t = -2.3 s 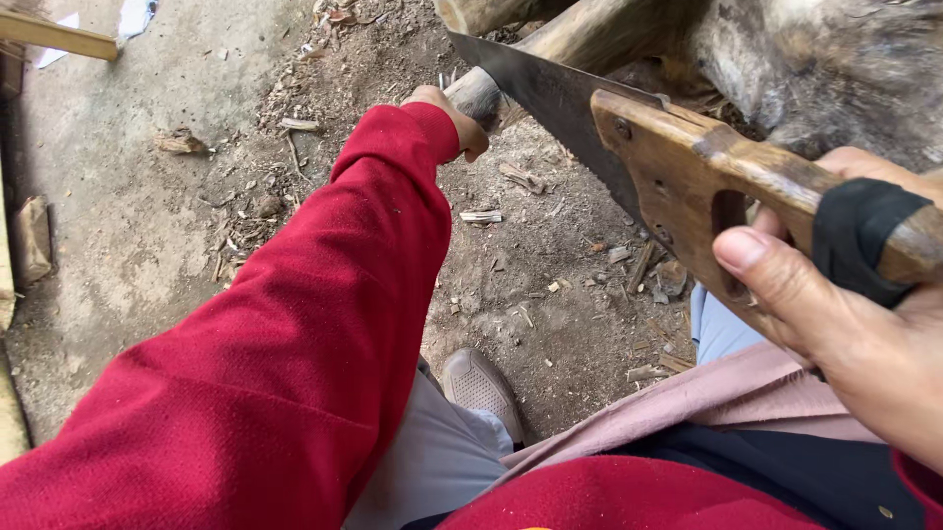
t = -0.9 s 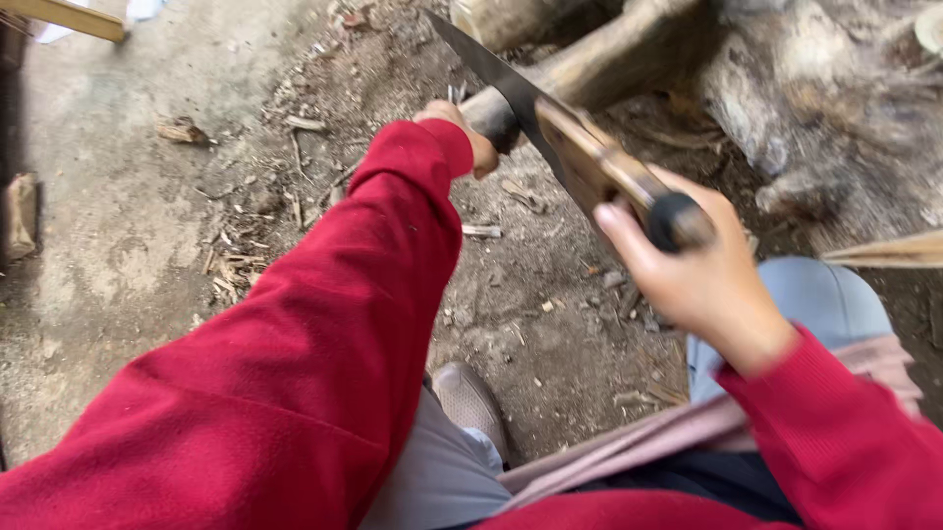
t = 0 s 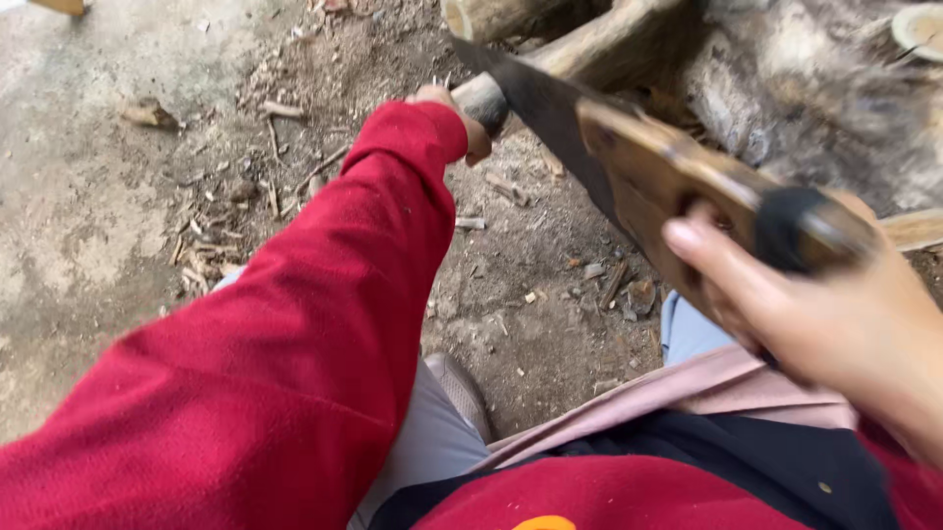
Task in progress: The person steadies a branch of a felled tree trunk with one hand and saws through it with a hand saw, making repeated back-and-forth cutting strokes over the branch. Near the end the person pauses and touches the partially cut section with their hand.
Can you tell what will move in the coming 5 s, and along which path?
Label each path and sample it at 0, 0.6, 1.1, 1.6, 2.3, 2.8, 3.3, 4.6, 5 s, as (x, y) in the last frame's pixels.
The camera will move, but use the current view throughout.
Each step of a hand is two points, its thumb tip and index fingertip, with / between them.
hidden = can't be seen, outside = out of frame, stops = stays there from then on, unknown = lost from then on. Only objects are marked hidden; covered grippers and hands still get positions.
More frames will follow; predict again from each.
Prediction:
hand saw with wooden handle: (611, 147) (615, 126) (588, 121) (543, 100) (624, 143) (586, 121) (536, 89) (589, 156) (523, 89)
left hand: (469, 163)/(436, 130) (463, 150)/(428, 112) (466, 153)/(430, 114) (469, 153)/(429, 113) (468, 154)/(435, 120) (471, 159)/(435, 119) (471, 153)/(439, 118) (470, 161)/(424, 116) (471, 172)/(426, 126)
right hand: (668, 231)/(684, 248) (704, 209)/(714, 235) (668, 221)/(684, 232) (587, 175)/(600, 185) (689, 238)/(702, 244) (667, 228)/(673, 242) (582, 157)/(595, 170) (630, 242)/(642, 244) (560, 170)/(577, 181)

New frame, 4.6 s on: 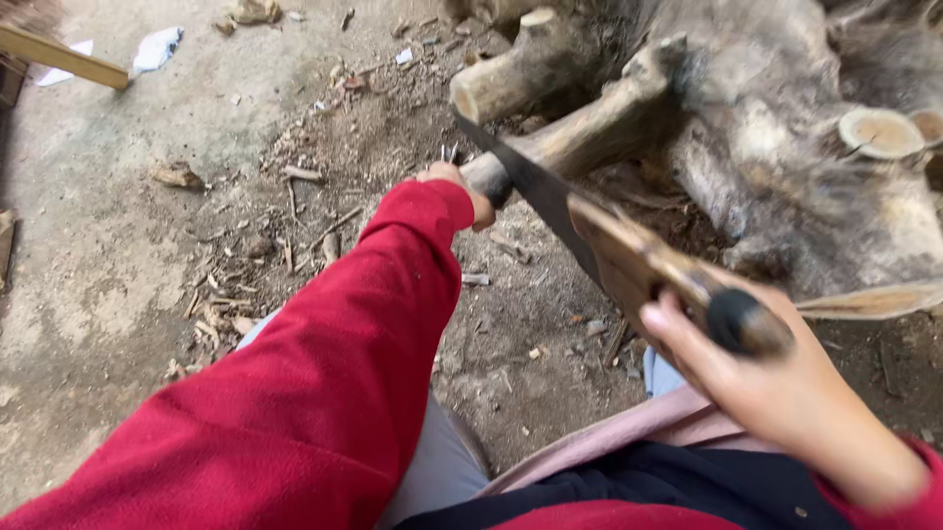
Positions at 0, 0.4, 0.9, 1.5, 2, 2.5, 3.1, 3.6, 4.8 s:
hand saw with wooden handle: (589, 230) (528, 169) (545, 172) (571, 178) (572, 176) (568, 173) (562, 168) (563, 162) (553, 170)
left hand: (479, 226)/(436, 185) (479, 235)/(438, 193) (485, 233)/(454, 207) (488, 228)/(463, 217) (493, 228)/(467, 216) (493, 225)/(460, 204) (495, 223)/(464, 200) (501, 221)/(460, 184) (491, 220)/(451, 190)
right hand: (631, 309)/(643, 310) (563, 240)/(579, 249) (568, 241)/(591, 245) (588, 252)/(604, 260) (591, 245)/(602, 255) (589, 239)/(605, 254) (586, 235)/(598, 247) (589, 231)/(596, 241) (582, 238)/(589, 248)

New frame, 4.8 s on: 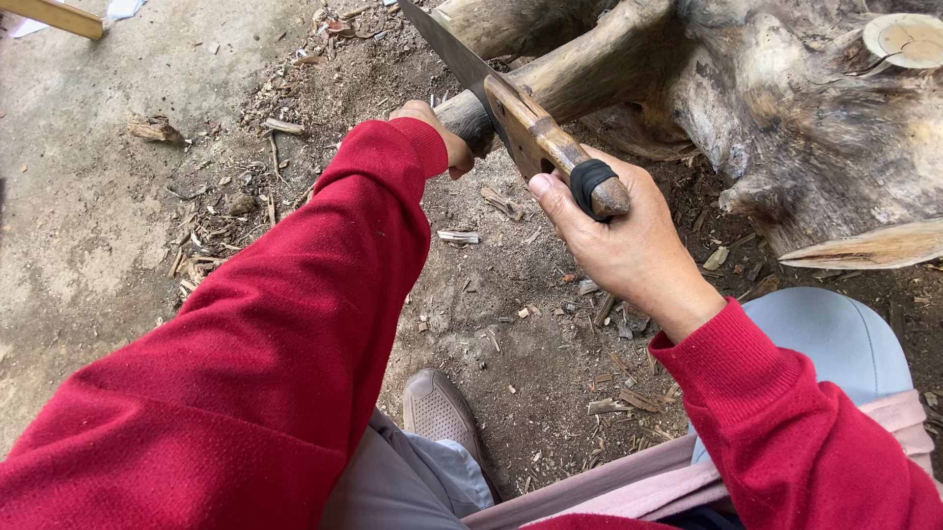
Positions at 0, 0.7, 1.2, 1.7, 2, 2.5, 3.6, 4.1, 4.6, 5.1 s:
hand saw with wooden handle: (502, 106) (499, 106) (500, 106) (522, 155) (550, 176) (575, 216) (592, 252) (553, 194) (523, 147) (512, 118)
left hand: (459, 173)/(417, 142) (454, 175)/(421, 150) (455, 174)/(423, 153) (456, 188)/(427, 175) (453, 193)/(428, 175) (450, 192)/(424, 170) (452, 198)/(429, 176) (455, 195)/(429, 163) (456, 187)/(433, 164) (456, 185)/(426, 155)
right hand: (536, 187)/(547, 199) (534, 188)/(548, 202) (535, 187)/(546, 200) (556, 223)/(575, 246) (602, 269)/(596, 267) (633, 315)/(628, 301) (639, 342)/(635, 305) (614, 271)/(627, 297) (559, 206)/(569, 222) (548, 173)/(564, 208)

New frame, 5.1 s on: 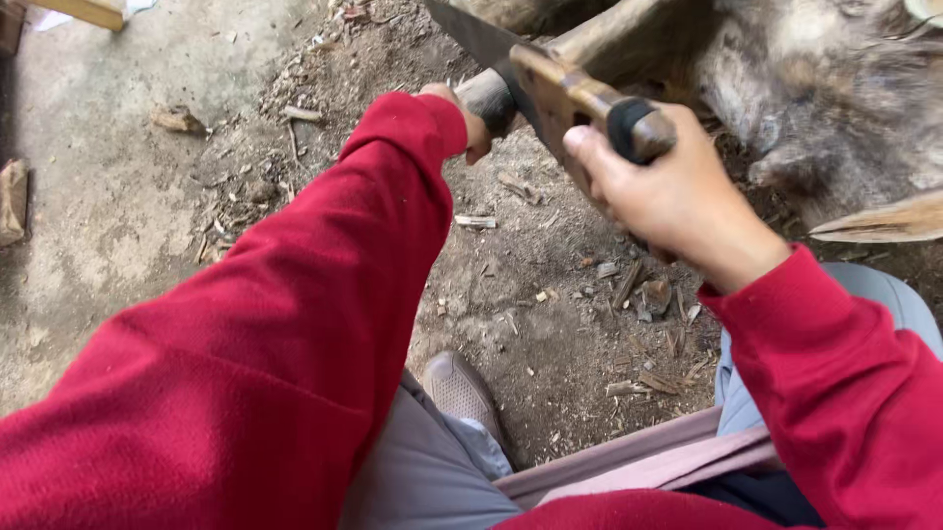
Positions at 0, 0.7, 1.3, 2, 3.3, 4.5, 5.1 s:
hand saw with wooden handle: (530, 81) (572, 138) (557, 115) (561, 107) stops
right hand: (568, 138)/(585, 176) (633, 236)/(660, 270) (602, 187)/(620, 214) (608, 193)/(627, 218) (605, 185)/(623, 213) (607, 187)/(625, 215) (621, 181)/(638, 194)

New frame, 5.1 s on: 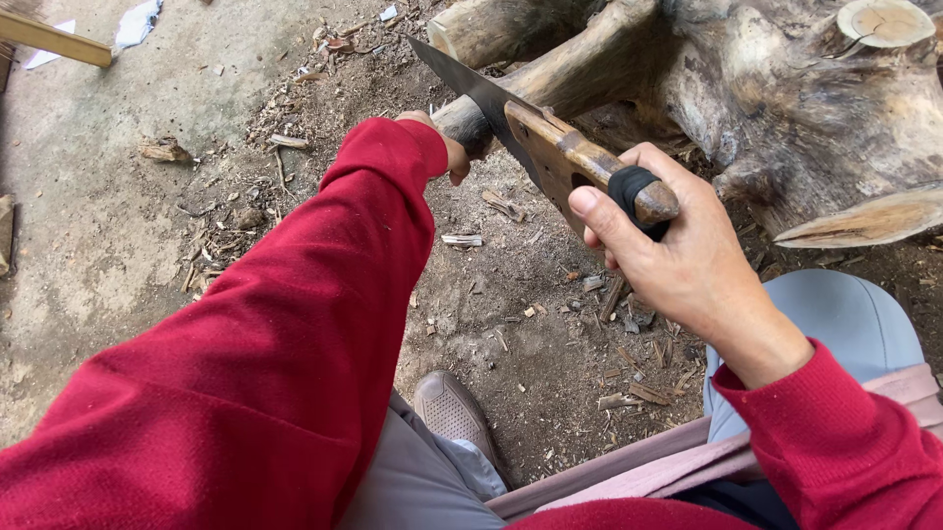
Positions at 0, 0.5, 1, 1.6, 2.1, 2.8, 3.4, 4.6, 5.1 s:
hand saw with wooden handle: (526, 132) (578, 173) (543, 159) (582, 184) (577, 169) (576, 168) (543, 133) (502, 92) (504, 97)
left hand: (456, 183)/(432, 167) (449, 184)/(423, 157) (445, 191)/(420, 168) (449, 183)/(422, 153) stops
right hand: (580, 201)/(598, 211) (637, 244)/(662, 272) (611, 221)/(628, 255) (665, 253)/(652, 254) (654, 239)/(655, 255) (653, 248)/(645, 246) (615, 215)/(610, 218) (534, 135)/(550, 163) (542, 139)/(562, 176)

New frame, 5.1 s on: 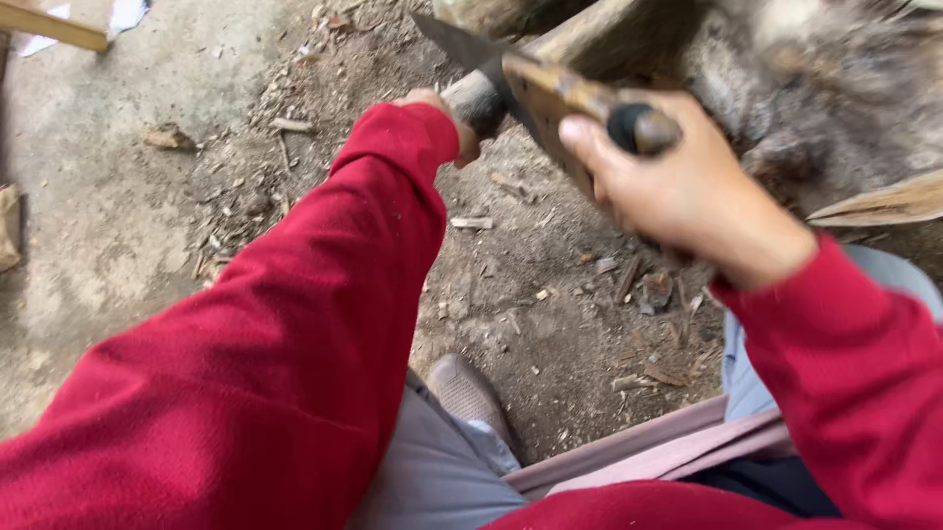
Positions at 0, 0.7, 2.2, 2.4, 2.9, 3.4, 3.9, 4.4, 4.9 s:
hand saw with wooden handle: (526, 88) (526, 88) (522, 16) (487, 11) (521, 34) (603, 92) (506, 102) (415, 154) (387, 139)
left hand: (455, 167)/(431, 136) (462, 166)/(429, 130) (478, 120)/(416, 77) (472, 128)/(414, 87) (474, 152)/(437, 118) (500, 184)/(463, 150) (479, 182)/(450, 142) (434, 199)/(417, 156) (407, 195)/(396, 150)
right hand: (565, 131)/(584, 169) (586, 136)/(611, 172) (573, 76)/(591, 103) (535, 67)/(553, 98) (543, 81)/(562, 96) (567, 99)/(589, 123) (533, 143)/(552, 163) (456, 193)/(474, 213) (434, 184)/(451, 206)

